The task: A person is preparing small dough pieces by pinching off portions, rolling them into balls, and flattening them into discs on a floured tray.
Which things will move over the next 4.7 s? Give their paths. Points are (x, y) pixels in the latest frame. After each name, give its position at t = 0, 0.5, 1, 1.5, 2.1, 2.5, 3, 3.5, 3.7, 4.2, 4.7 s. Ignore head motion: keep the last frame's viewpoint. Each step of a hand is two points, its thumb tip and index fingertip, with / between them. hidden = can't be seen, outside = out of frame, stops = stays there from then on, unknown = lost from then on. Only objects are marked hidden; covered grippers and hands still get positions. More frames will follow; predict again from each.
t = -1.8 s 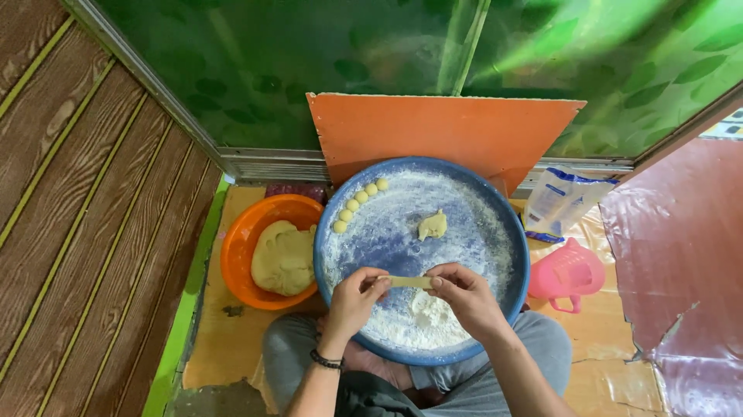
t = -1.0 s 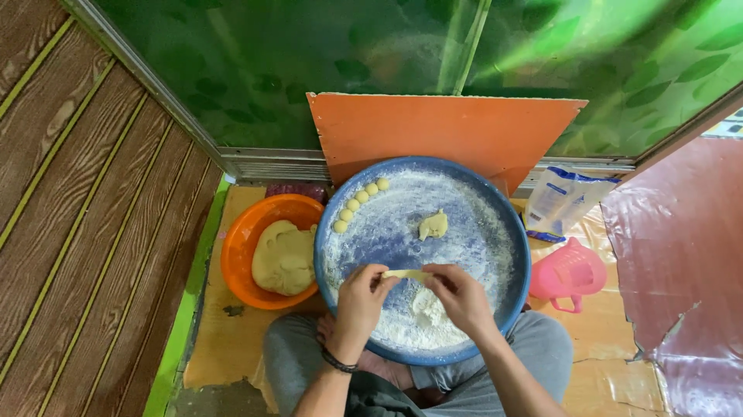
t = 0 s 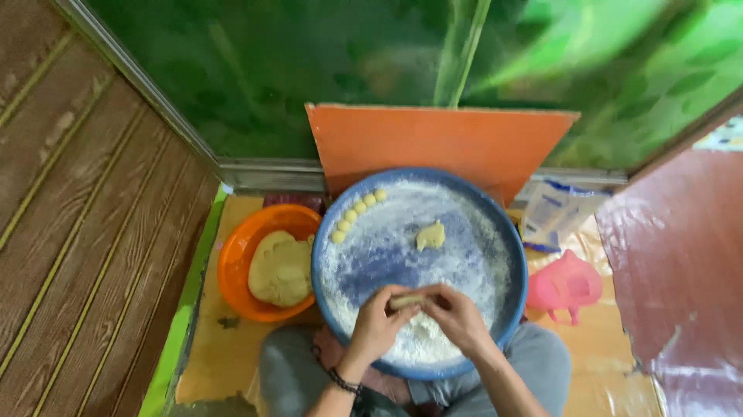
small pale yellow dough piece: (405, 301) (409, 300) (410, 297) (407, 293) (421, 294) (409, 306) (410, 305) (412, 308) (417, 306) (422, 296) (410, 312)
left hand: (416, 310)/(409, 295) (405, 304)/(405, 295) (388, 306)/(394, 294) (379, 299)/(384, 289) (407, 310)/(407, 287) (408, 309)/(411, 303) (394, 312)/(397, 301) (393, 309)/(394, 300) (396, 308)/(395, 297) (414, 315)/(415, 297) (414, 320)/(412, 308)
right hand: (423, 305)/(417, 299) (429, 300)/(424, 294) (433, 294)/(428, 287) (437, 294)/(431, 283) (425, 302)/(420, 290) (420, 312)/(414, 305) (426, 310)/(421, 302) (437, 308)/(428, 303) (442, 303)/(435, 299) (420, 308)/(422, 291) (421, 316)/(416, 309)

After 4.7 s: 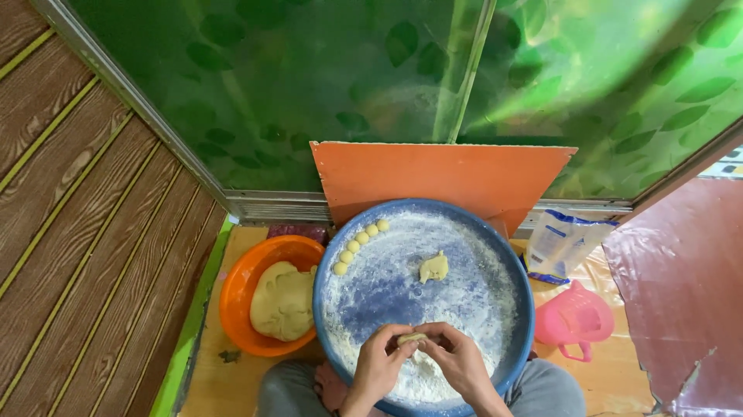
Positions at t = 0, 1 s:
left hand: (414, 346)/(412, 334) (394, 335)/(394, 323)
right hand: (421, 342)/(416, 335) (429, 328)/(423, 324)

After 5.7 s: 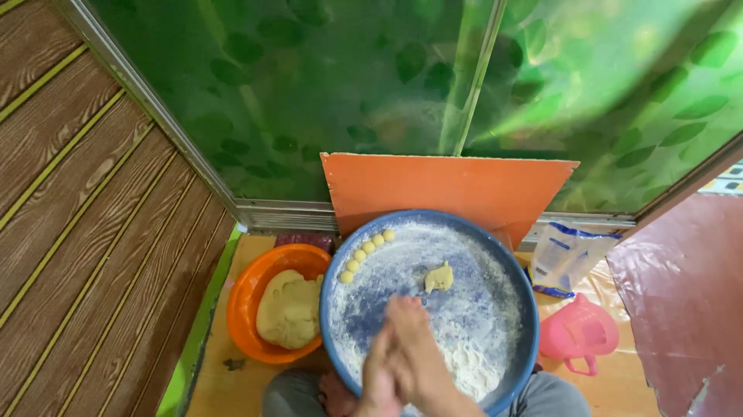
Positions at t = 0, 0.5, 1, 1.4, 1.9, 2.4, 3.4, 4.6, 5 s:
small pale yellow dough piece: hidden hidden hidden (386, 280) (391, 295) (393, 327) hidden hidden hidden
right hand: (393, 355)/(393, 308) (370, 378)/(372, 321) (417, 325)/(416, 286) (413, 325)/(416, 293) (396, 323)/(410, 278) (406, 336)/(419, 285) (389, 352)/(387, 309) (392, 366)/(387, 324) (384, 365)/(385, 320)

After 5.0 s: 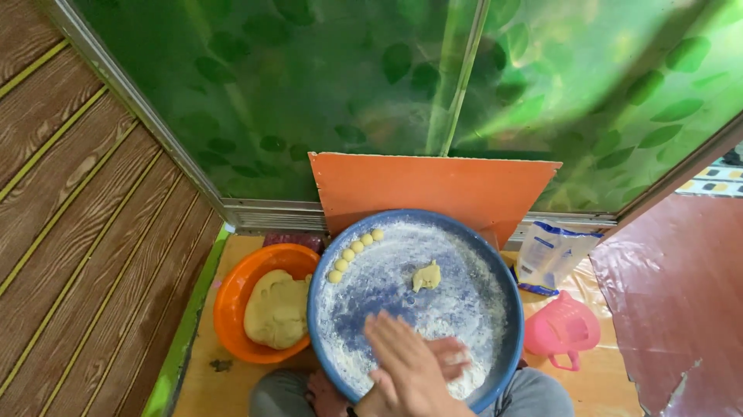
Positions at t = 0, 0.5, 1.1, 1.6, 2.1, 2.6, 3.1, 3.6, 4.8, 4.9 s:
small pale yellow dough piece: hidden hidden hidden hidden hidden hidden hidden (390, 286) (400, 310) (388, 323)
left hand: (402, 335)/(443, 334) (391, 340)/(429, 330) (400, 353)/(413, 343) (389, 330)/(422, 321) (388, 344)/(411, 335) (398, 338)/(426, 334) (414, 357)/(427, 341) (373, 281)/(396, 269) (372, 298)/(397, 278) (376, 295)/(403, 286)
right hand: (376, 357)/(378, 313) (391, 348)/(392, 307) (389, 354)/(393, 312) (383, 367)/(381, 327) (379, 378)/(380, 332) (399, 338)/(401, 300) (385, 377)/(378, 337) (444, 317)/(447, 315) (397, 329)/(397, 300) (390, 340)/(388, 308)

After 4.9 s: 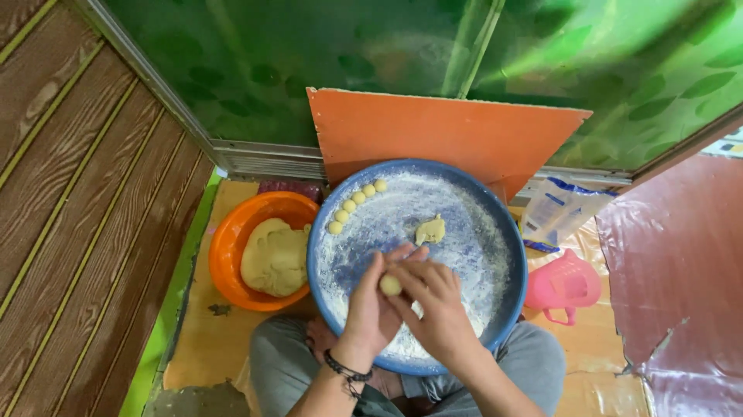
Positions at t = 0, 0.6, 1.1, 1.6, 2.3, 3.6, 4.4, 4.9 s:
small pale yellow dough piece: (390, 284) hidden hidden hidden (390, 280) (413, 286) (387, 291) (380, 291)
left hand: (377, 254)/(407, 245) (391, 293)/(430, 272) (393, 279)/(425, 269) (379, 273)/(410, 257) (382, 266)/(398, 257) (406, 272)/(423, 264) (379, 255)/(406, 238) (364, 254)/(388, 225)
right hand: (392, 300)/(392, 269) (382, 303)/(387, 257) (385, 311)/(385, 270) (363, 321)/(364, 278) (406, 278)/(408, 247) (424, 282)/(423, 250) (401, 313)/(410, 275) (383, 304)/(381, 281)

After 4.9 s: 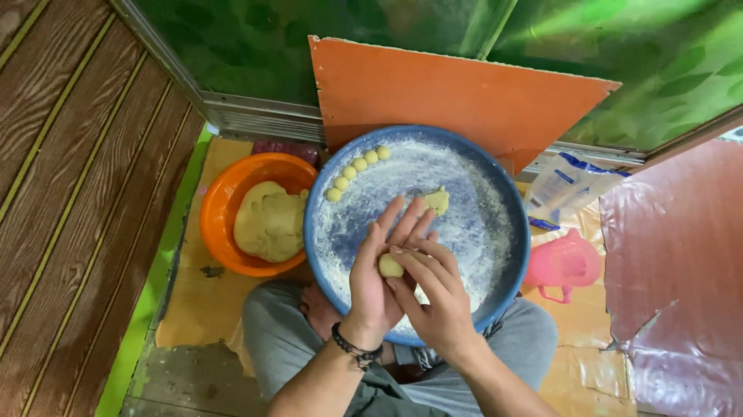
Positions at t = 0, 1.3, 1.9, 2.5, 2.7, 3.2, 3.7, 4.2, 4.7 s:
left hand: (376, 225)/(403, 196) (369, 221)/(397, 199) (380, 228)/(408, 195) (374, 213)/(428, 204) (375, 210)/(437, 214) (375, 218)/(420, 198) (376, 210)/(436, 220) (369, 212)/(414, 199) (385, 235)/(378, 184)
right hand: (392, 279)/(393, 254) (413, 291)/(431, 240) (397, 289)/(403, 251) (392, 309)/(397, 253) (402, 299)/(403, 246) (392, 283)/(397, 250) (406, 296)/(405, 251) (418, 281)/(423, 236) (394, 303)/(427, 246)

